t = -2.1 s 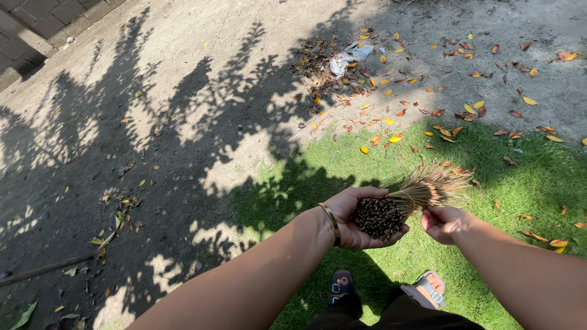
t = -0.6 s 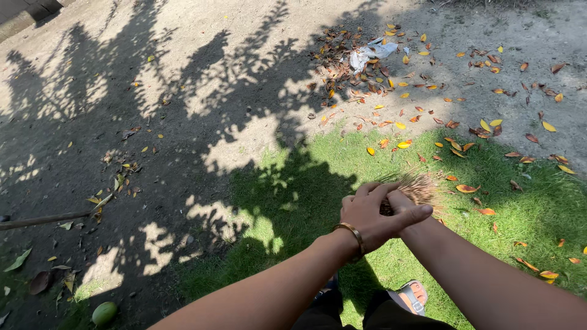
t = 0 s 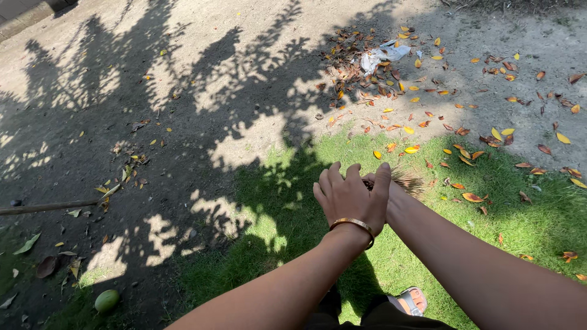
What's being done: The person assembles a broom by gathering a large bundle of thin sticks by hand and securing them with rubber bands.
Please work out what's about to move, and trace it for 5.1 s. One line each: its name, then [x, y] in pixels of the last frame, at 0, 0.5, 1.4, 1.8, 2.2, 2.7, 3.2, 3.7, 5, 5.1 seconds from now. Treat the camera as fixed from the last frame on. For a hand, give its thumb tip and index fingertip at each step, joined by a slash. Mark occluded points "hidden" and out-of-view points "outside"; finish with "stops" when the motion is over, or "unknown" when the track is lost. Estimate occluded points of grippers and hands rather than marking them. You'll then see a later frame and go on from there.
bundle of thin brown broom sticks: [396, 185] [355, 176] [360, 213] [355, 215] [355, 214] [354, 206] [363, 210] [368, 202] [368, 213] [367, 214]
left hand: [388, 169]/[357, 169] [364, 171]/[355, 181] [376, 206]/[373, 219] [369, 211]/[363, 219] [367, 207]/[360, 216] [365, 193]/[362, 206] [367, 202]/[366, 215] [374, 197]/[373, 208] [386, 204]/[381, 218] [384, 204]/[380, 216]
right hand: [357, 171]/[346, 176] [345, 169]/[340, 179] [379, 201]/[364, 223] [378, 205]/[376, 214] [377, 202]/[379, 207] [372, 197]/[377, 201] [389, 205]/[388, 212] [395, 189]/[397, 196] [389, 201]/[387, 205] [388, 197]/[388, 202]

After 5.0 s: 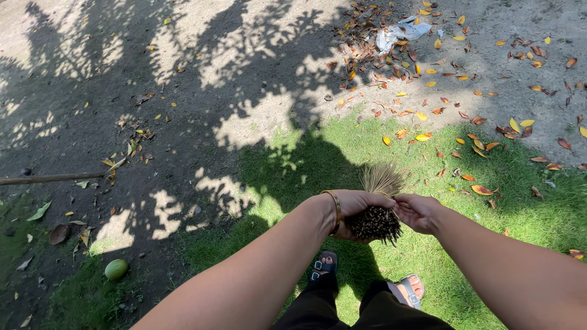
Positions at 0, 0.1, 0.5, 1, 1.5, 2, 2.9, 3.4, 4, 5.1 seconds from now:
bundle of thin brown broom sticks: [376, 211] [375, 212] [372, 213] [385, 219] [395, 238] [409, 231] [427, 179] [395, 128] [353, 100] [373, 50]
left hand: [395, 203]/[389, 216] [394, 203]/[388, 214] [390, 206]/[384, 216] [399, 200]/[396, 223] [407, 234]/[398, 246] [372, 207]/[358, 221] [385, 146]/[386, 166] [331, 98]/[342, 117] [322, 73]/[334, 87] [327, 16]/[335, 35]
right hand: [396, 195]/[394, 199] [396, 191]/[395, 196] [389, 191]/[388, 196] [403, 196]/[407, 207] [382, 196]/[364, 218] [405, 215]/[399, 220] [425, 165]/[423, 167] [397, 114]/[394, 116] [347, 86]/[343, 91] [371, 41]/[367, 42]

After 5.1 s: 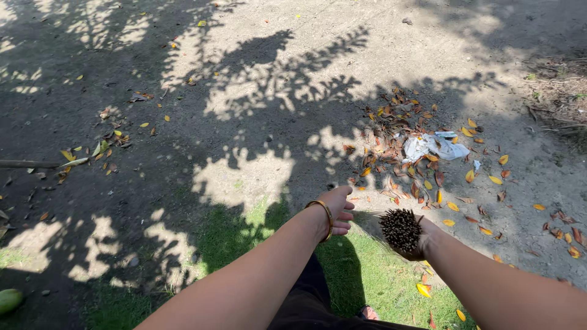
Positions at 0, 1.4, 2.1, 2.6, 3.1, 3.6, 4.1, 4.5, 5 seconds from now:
bundle of thin brown broom sticks: [397, 227] [349, 131] [362, 111] [352, 55] outside outside outside outside outside
left hand: [350, 188]/[353, 207] [303, 96]/[315, 116] [320, 68]/[332, 88] [321, 32]/[332, 18] outside outside outside outside outside
right hand: [399, 212]/[393, 214] [346, 123]/[342, 125] [361, 103]/[354, 102] [358, 48]/[349, 51] outside outside outside outside outside

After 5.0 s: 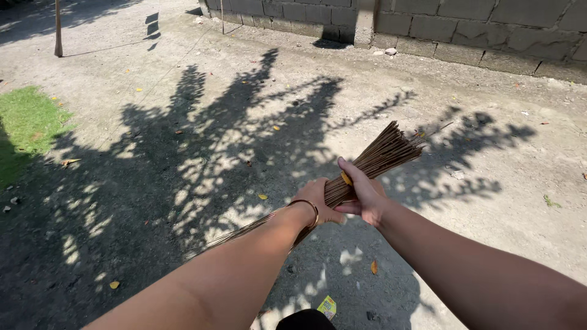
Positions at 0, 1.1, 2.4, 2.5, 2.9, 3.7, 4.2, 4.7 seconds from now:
bundle of thin brown broom sticks: [332, 192] [320, 20] outside outside outside outside outside outside
left hand: [342, 225]/[328, 190] [318, 24]/[318, 28] outside outside outside outside outside outside
right hand: [340, 160]/[334, 182] [319, 36]/[316, 39] outside outside outside outside outside outside

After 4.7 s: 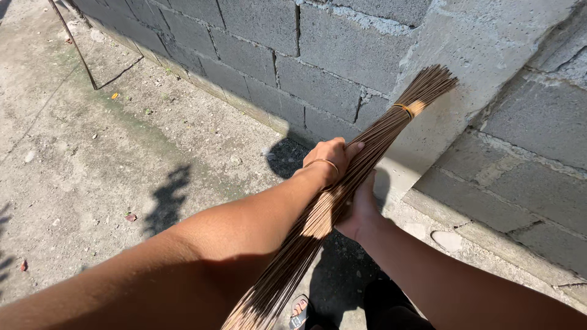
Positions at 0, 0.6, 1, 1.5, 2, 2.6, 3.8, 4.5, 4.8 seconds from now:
bundle of thin brown broom sticks: [338, 191] [344, 186] [351, 183] [350, 183] [343, 177] [377, 155] [373, 145] [368, 161] [374, 155]
left hand: [364, 143]/[346, 155] [362, 133]/[346, 155] [363, 141]/[351, 160] [369, 139]/[357, 167] [355, 143]/[347, 161] [375, 177]/[368, 158] [408, 104]/[392, 135] [390, 104]/[379, 130] [389, 90]/[383, 123]
right hand: [374, 168]/[331, 171] [382, 174]/[348, 180] [392, 170]/[362, 169] [388, 181]/[356, 183] [417, 137]/[393, 150] [393, 124]/[391, 152] [399, 89]/[387, 105] [394, 111]/[381, 119] [392, 108]/[394, 114]

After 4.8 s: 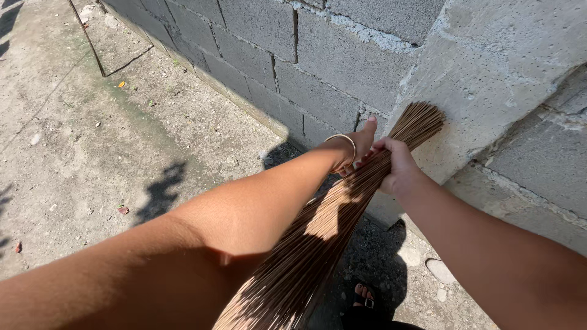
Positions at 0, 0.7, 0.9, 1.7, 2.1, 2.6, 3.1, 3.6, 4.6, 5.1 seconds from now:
bundle of thin brown broom sticks: [350, 192] [352, 178] [347, 188] [338, 196] [350, 190] [350, 197] [335, 202] [344, 187] [356, 189] [347, 196]
left hand: [373, 122]/[367, 154] [360, 121]/[350, 150] [371, 126]/[365, 155] [353, 199]/[345, 180] [359, 145]/[327, 161] [352, 130]/[340, 162] [349, 142]/[339, 172] [342, 139]/[331, 161] [374, 130]/[364, 152] [369, 130]/[356, 154]
right hand: [375, 142]/[376, 149] [386, 120]/[385, 125] [371, 143]/[368, 149] [351, 154]/[350, 163] [374, 137]/[372, 140] [375, 149]/[373, 150] [361, 157]/[360, 158] [372, 146]/[368, 147] [390, 140]/[385, 139] [380, 157]/[379, 157]

